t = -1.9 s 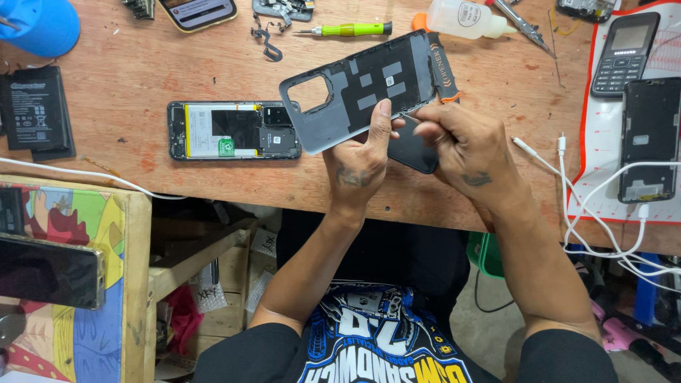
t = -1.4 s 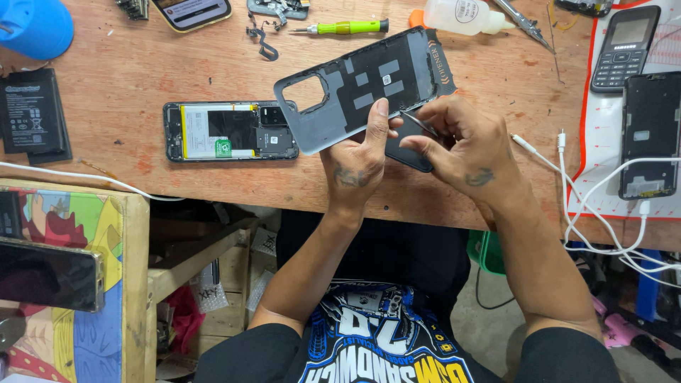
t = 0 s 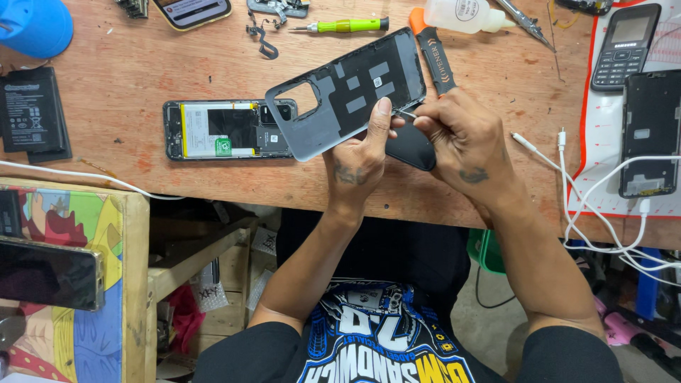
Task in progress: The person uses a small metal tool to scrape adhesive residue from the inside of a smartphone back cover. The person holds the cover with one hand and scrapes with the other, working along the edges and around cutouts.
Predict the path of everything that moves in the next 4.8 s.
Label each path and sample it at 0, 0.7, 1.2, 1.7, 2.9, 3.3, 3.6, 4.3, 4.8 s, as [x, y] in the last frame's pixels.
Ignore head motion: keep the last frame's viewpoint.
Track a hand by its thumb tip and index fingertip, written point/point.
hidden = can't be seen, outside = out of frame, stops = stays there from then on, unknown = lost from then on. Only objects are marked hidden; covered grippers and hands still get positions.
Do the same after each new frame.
small thin metal scraping tool: [417, 118] [427, 113] [420, 118] [419, 121] [427, 127] [437, 113] [430, 115] [429, 122] [428, 123]
right hand: [419, 119]/[418, 114] [423, 115]/[434, 111] [415, 126]/[423, 116] [415, 129]/[418, 114] [426, 128]/[422, 120] [429, 116]/[437, 107] [433, 121]/[436, 114] [417, 140]/[427, 113] [415, 141]/[435, 113]

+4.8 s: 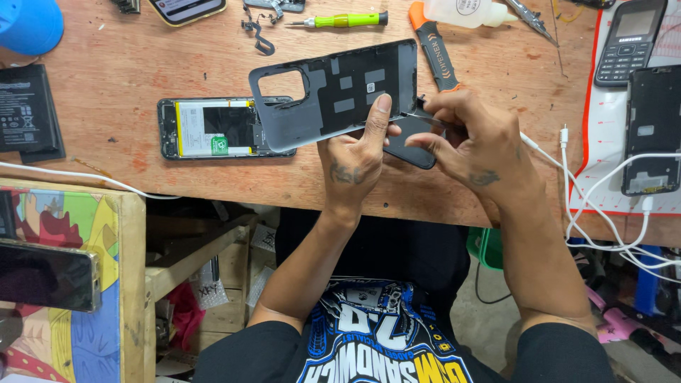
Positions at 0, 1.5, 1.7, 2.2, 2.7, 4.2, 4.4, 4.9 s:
left hand: [387, 100]/[389, 101] [386, 100]/[386, 98] [389, 100]/[391, 100] [389, 99]/[389, 98] [392, 99]/[393, 100] [362, 118]/[376, 117] stops
right hand: [414, 138]/[435, 109] [420, 118]/[432, 107] [421, 114]/[425, 106] [421, 123]/[423, 112] [415, 129]/[418, 119] [427, 118]/[430, 101] [426, 118]/[430, 106] [422, 122]/[424, 113]

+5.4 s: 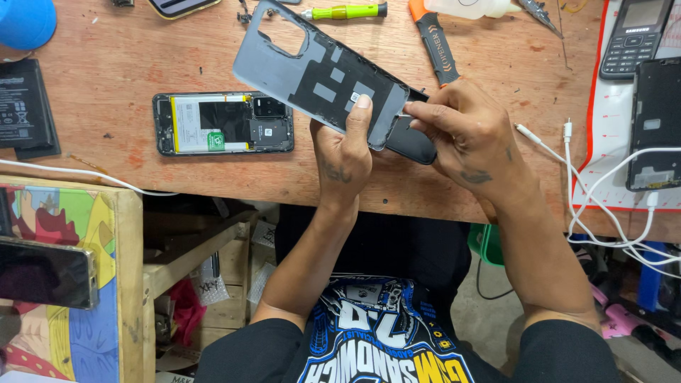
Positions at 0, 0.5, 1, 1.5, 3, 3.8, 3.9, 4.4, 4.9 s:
small thin metal scraping tool: [420, 118] [416, 118] [438, 123] [431, 109] [421, 112] [422, 109] [424, 103] [418, 112] [422, 114]
right hand: [418, 124]/[409, 107] [412, 119]/[414, 110] [413, 119]/[420, 102] [424, 114]/[420, 94] [419, 120]/[415, 106] [418, 115]/[423, 101] [421, 105]/[425, 101] [424, 116]/[413, 106] [420, 119]/[420, 107]

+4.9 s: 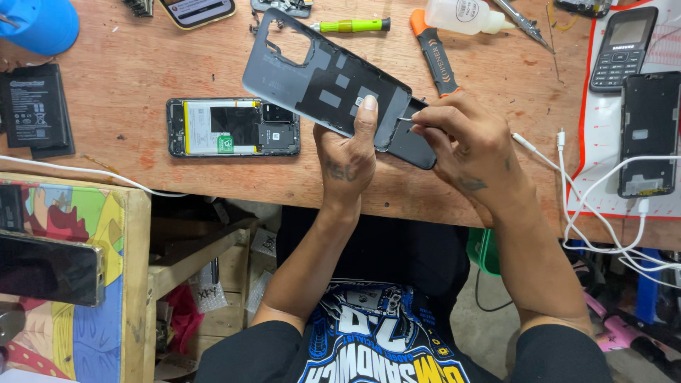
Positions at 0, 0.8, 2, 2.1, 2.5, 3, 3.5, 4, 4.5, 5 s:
small thin metal scraping tool: [421, 121] [425, 115] [420, 132] [419, 130] [422, 132] [437, 158] [439, 143] [413, 171] [430, 127] [425, 125]
left hand: [371, 101]/[377, 104] [371, 100]/[373, 90] [376, 100]/[381, 89] [377, 101]/[379, 92] [376, 102]/[380, 105] [376, 98]/[381, 107] [372, 97]/[380, 105] [366, 93]/[375, 108] [371, 97]/[380, 100] [373, 98]/[380, 105]
right hand: [420, 126]/[419, 114] [417, 118]/[427, 108] [422, 134]/[414, 122] [425, 132]/[416, 122] [415, 135]/[421, 123] [408, 136]/[415, 127] [420, 139]/[413, 124] [401, 172]/[396, 163] [433, 128]/[412, 95] [418, 129]/[419, 109]

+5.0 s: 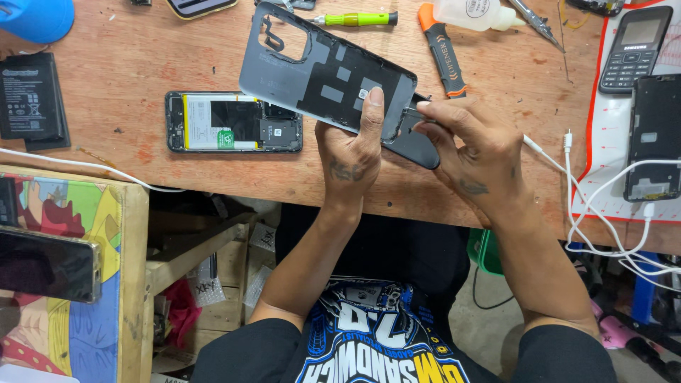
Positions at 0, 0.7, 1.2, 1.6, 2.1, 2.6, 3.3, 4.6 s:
small thin metal scraping tool: [430, 121] [424, 117] [425, 118] [426, 122] [422, 123] [420, 124] [416, 130] [414, 139]
right hand: [422, 125]/[424, 105] [426, 121]/[418, 106] [430, 124]/[427, 115] [422, 128]/[426, 116] [422, 127]/[426, 120] [417, 125]/[422, 120] [407, 131]/[409, 122] [401, 144]/[407, 131]

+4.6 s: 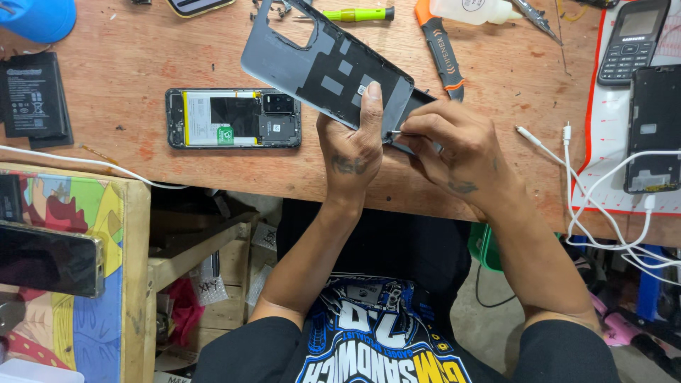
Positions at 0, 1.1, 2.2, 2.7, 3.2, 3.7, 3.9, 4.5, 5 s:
small thin metal scraping tool: [413, 135] [414, 140] [426, 119] [430, 120] [432, 124] [434, 119] [431, 115] stops
left hand: [375, 88]/[384, 99] [371, 88]/[380, 101] [377, 90]/[383, 102] [386, 93]/[388, 104] stops
right hand: [400, 140]/[406, 127] [394, 141]/[400, 131] [413, 121]/[420, 108] [414, 126]/[423, 112] [411, 129]/[425, 111] [417, 134]/[434, 107] [418, 116]/[425, 107] [417, 120]/[424, 110] [428, 119]/[430, 109]

